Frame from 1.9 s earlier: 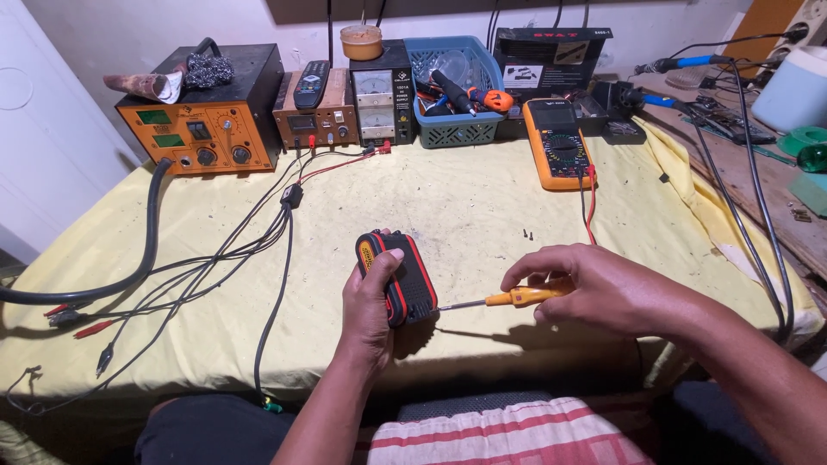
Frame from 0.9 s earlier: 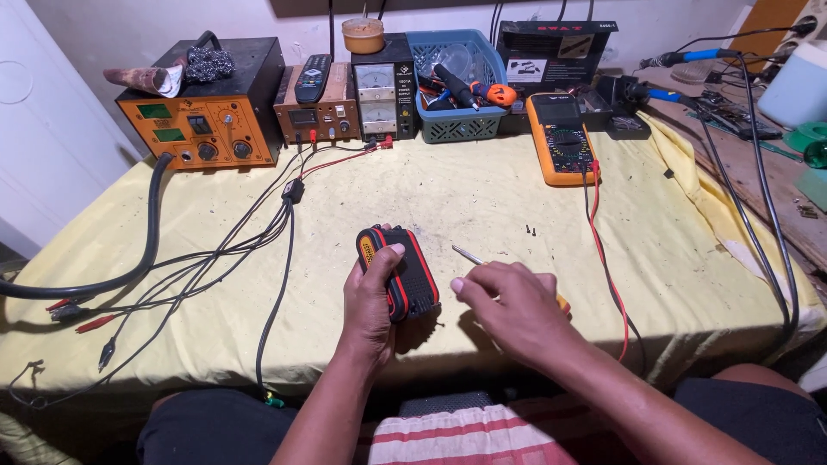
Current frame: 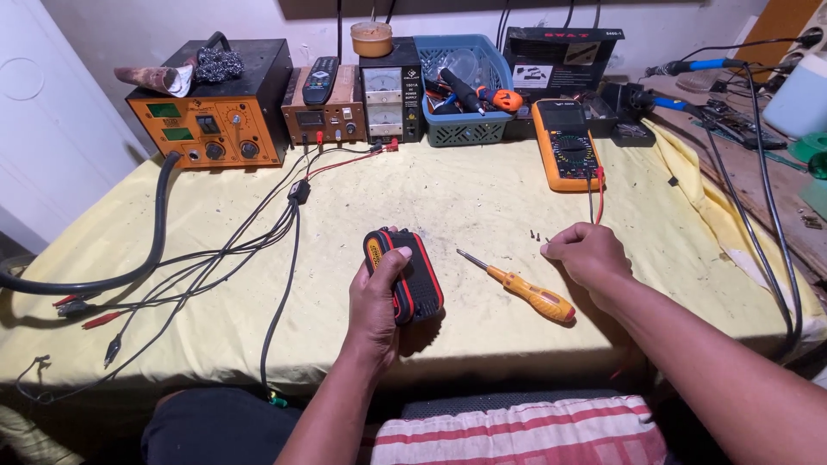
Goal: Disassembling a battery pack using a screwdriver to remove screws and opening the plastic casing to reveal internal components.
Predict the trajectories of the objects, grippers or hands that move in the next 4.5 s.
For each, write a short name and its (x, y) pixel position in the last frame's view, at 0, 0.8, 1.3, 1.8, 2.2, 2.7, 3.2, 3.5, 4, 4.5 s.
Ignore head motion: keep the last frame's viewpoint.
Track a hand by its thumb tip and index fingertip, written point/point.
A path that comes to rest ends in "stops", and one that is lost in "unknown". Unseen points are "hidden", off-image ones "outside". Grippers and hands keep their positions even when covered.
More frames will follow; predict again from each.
yellow-handled screwdriver: (523, 289) (508, 239) (492, 222) (489, 219) (485, 208) (485, 203) (492, 206) (485, 199) stops
left hand: (412, 248)/(407, 252) (429, 245)/(423, 248) (429, 254)/(422, 255) (430, 254)/(423, 254) (431, 255)/(424, 253) (432, 258)/(425, 255) (433, 254)/(426, 253) (418, 256)/(420, 253) stops
right hand: (548, 251)/(551, 249) (533, 251)/(527, 238) (521, 209)/(514, 213) (514, 206)/(510, 208) (503, 166)/(506, 204) (501, 201)/(502, 173) (508, 180)/(507, 192) (503, 204)/(504, 184) (509, 206)/(507, 187) (509, 202)/(513, 185)

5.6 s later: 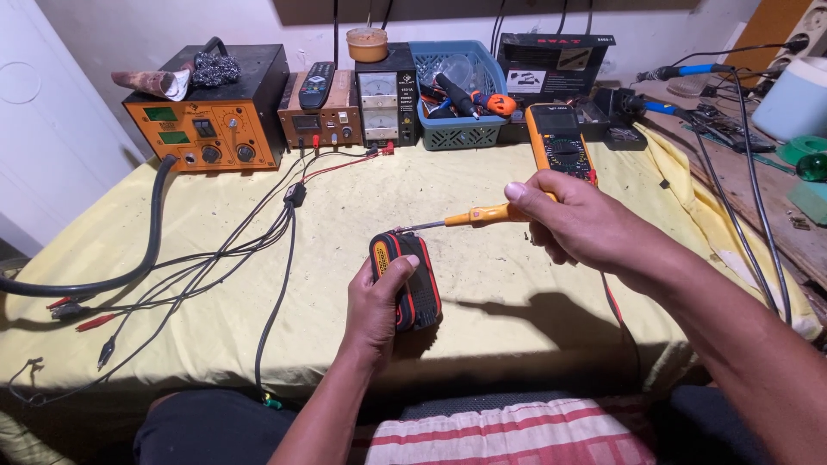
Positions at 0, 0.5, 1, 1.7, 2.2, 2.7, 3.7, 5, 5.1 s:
yellow-handled screwdriver: (486, 214) (484, 207) (487, 209) (506, 259) (462, 244) hidden hidden (493, 267) (496, 269)
right hand: (510, 187)/(517, 216) (507, 189)/(510, 200) (512, 214)/(504, 201) (517, 268)/(522, 260) (473, 248)/(474, 254) (404, 220)/(410, 246) (406, 222)/(410, 227) (504, 285)/(510, 268) (506, 288)/(508, 275)

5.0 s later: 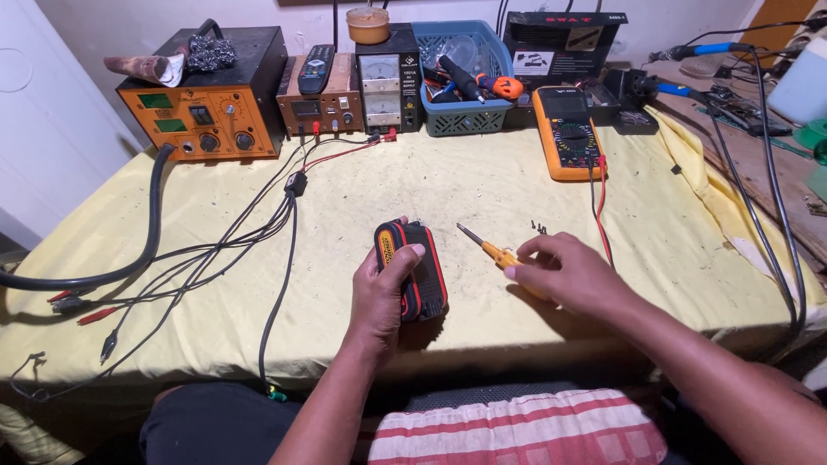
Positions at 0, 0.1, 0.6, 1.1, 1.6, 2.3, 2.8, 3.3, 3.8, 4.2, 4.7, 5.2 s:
yellow-handled screwdriver: (501, 258) (504, 260) (646, 217) (647, 235) stops
battery pack body with circuit board: (412, 271) (412, 270) (413, 272) (414, 270) (428, 232) (428, 255) (428, 253) (433, 260) (444, 259) stops
black and red battery cover: hidden hidden hidden hidden (412, 216) (427, 247) (427, 243) (431, 251) (444, 249) stops
red latch button: hidden hidden hidden hidden hidden hidden hidden (412, 271) (441, 273) stops
left hand: (433, 240)/(426, 241) (435, 241)/(429, 243) (418, 247)/(413, 223) (417, 246)/(414, 224) (453, 238)/(414, 210) (463, 260)/(433, 221) (475, 254)/(431, 213) (440, 297)/(386, 234) (474, 290)/(402, 240) (479, 283)/(406, 245) (476, 276)/(415, 240) (480, 273)/(413, 234)
right hand: (513, 276)/(519, 260) (515, 280)/(516, 266) (655, 229)/(663, 231) (637, 245)/(658, 238) (524, 221)/(525, 208) (479, 264)/(473, 251) (484, 269)/(469, 255) (472, 275)/(466, 262) (493, 276)/(466, 252) (499, 275)/(472, 252) stops

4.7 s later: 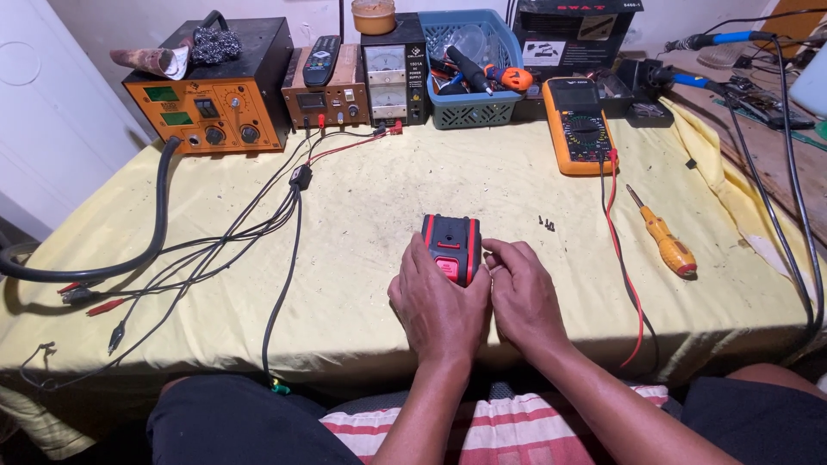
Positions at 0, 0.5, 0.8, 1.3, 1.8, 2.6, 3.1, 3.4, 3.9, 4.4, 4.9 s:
black and red battery cover: (451, 244) (451, 243) (453, 240) (453, 234) (408, 203) (379, 234) (376, 240) stops
red latch button: (446, 267) (446, 266) (436, 259) (417, 245) (398, 230) (379, 251) (368, 263) stops
left hand: (481, 272)/(419, 235) (485, 269)/(417, 230) (482, 259)/(423, 217) (479, 253)/(418, 211) (435, 211)/(378, 196) (400, 250)/(356, 219) (404, 273)/(354, 231) (431, 297)/(405, 261) (431, 285)/(418, 259) (414, 286)/(417, 262) (415, 296)/(416, 266)
right hand: (506, 271)/(483, 245) (505, 271)/(481, 245) (512, 267)/(491, 242) (510, 269)/(489, 242) (509, 269)/(488, 242) (506, 270)/(486, 243) (482, 263)/(482, 247) (477, 259)/(474, 255) (498, 233)/(490, 232) (547, 229)/(536, 215) (530, 202)/(524, 201)

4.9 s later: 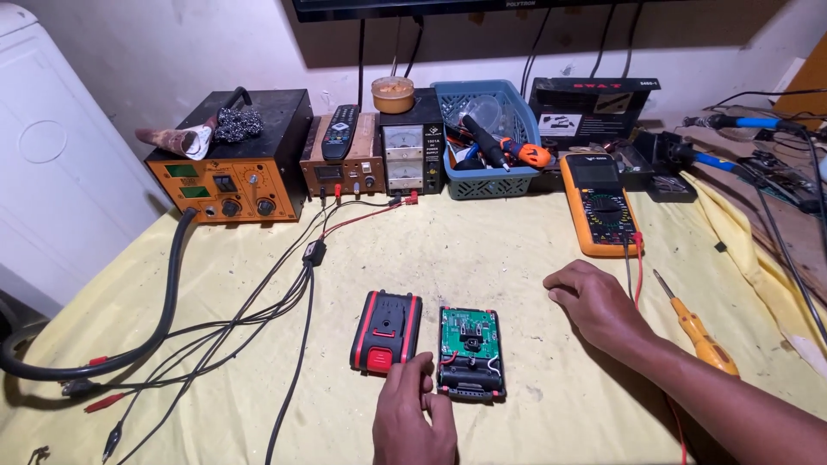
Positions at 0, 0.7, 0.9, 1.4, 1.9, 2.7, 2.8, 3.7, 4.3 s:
black and red battery cover: (386, 331) (386, 331) (386, 331) (386, 331) (386, 331) (390, 327) (391, 325) (378, 236) (348, 306)
red latch button: (379, 360) (379, 360) (379, 360) (379, 360) (379, 360) (385, 363) (386, 360) (401, 329) (394, 332)
left hand: (430, 397)/(431, 359) (426, 410)/(433, 365) (425, 413)/(433, 365) (429, 405)/(433, 364) (427, 397)/(436, 362) (412, 360)/(378, 319) (410, 363)/(378, 316) (382, 250)/(370, 238) (307, 328)/(338, 319)
right hand: (552, 290)/(545, 286) (509, 234)/(503, 233) (508, 232)/(501, 230) (517, 248)/(517, 232) (540, 367)/(532, 348) (545, 369)/(534, 357) (546, 369)/(534, 356) (547, 363)/(534, 354) (396, 339)/(398, 334)

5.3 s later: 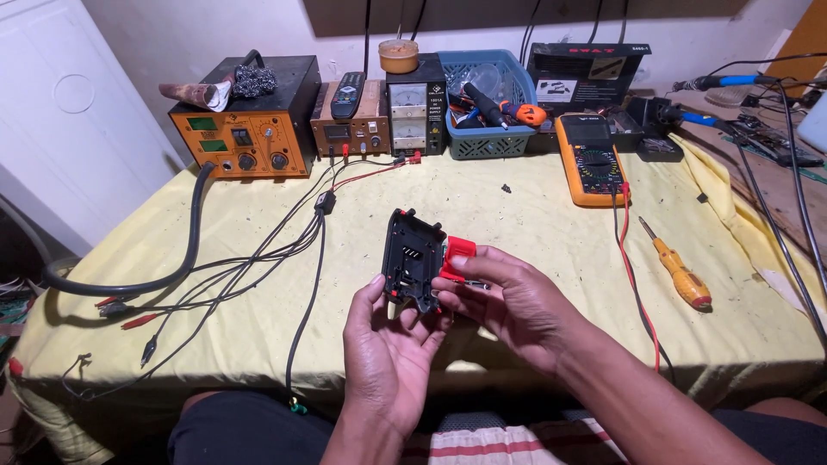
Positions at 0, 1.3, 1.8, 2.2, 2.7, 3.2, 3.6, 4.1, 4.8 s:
black and red battery cover: (413, 262) (429, 257) (435, 250) (430, 240) (470, 238) (471, 229) (444, 188) (455, 179) (452, 182)
red latch button: (457, 257) (435, 293) (439, 292) (456, 283) (471, 266) (479, 252) (452, 205) (459, 192) (453, 197)
left hand: (380, 279)/(402, 275) (400, 282)/(423, 277) (412, 271)/(431, 266) (451, 255)/(457, 258) (461, 266)/(444, 245) (467, 248)/(438, 224) (444, 199)/(420, 179) (457, 185)/(438, 168) (448, 190)/(426, 179)
right hand: (450, 265)/(449, 255) (439, 310)/(438, 300) (442, 310)/(436, 295) (456, 291)/(448, 286) (462, 277)/(456, 255) (467, 264)/(471, 251) (538, 286)/(534, 279) (534, 298)/(522, 287) (536, 301)/(523, 288)

